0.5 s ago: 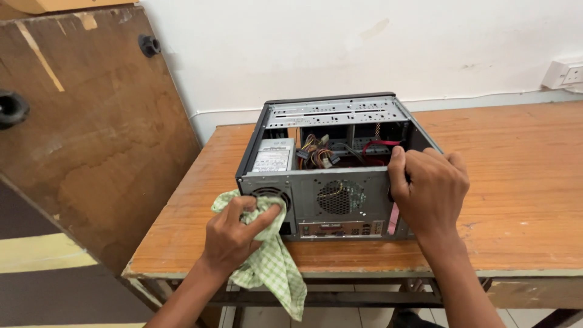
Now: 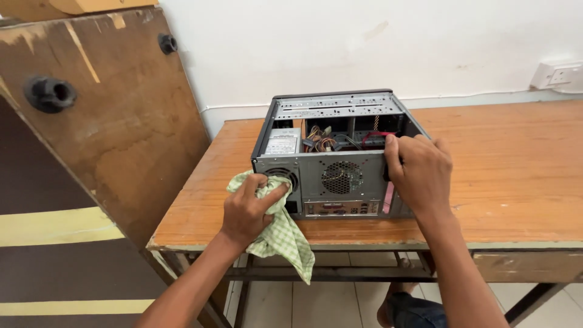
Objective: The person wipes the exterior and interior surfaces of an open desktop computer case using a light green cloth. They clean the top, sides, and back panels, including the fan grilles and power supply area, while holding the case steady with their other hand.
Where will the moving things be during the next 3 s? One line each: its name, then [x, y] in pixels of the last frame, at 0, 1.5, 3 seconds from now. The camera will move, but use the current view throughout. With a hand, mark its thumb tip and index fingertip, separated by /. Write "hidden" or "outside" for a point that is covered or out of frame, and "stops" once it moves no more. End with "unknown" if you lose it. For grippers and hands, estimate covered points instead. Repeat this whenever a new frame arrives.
light green checked cloth: [277, 230] [281, 227] [285, 242]
left hand: [266, 206]/[285, 186] [259, 197]/[286, 184] [286, 201]/[283, 186]

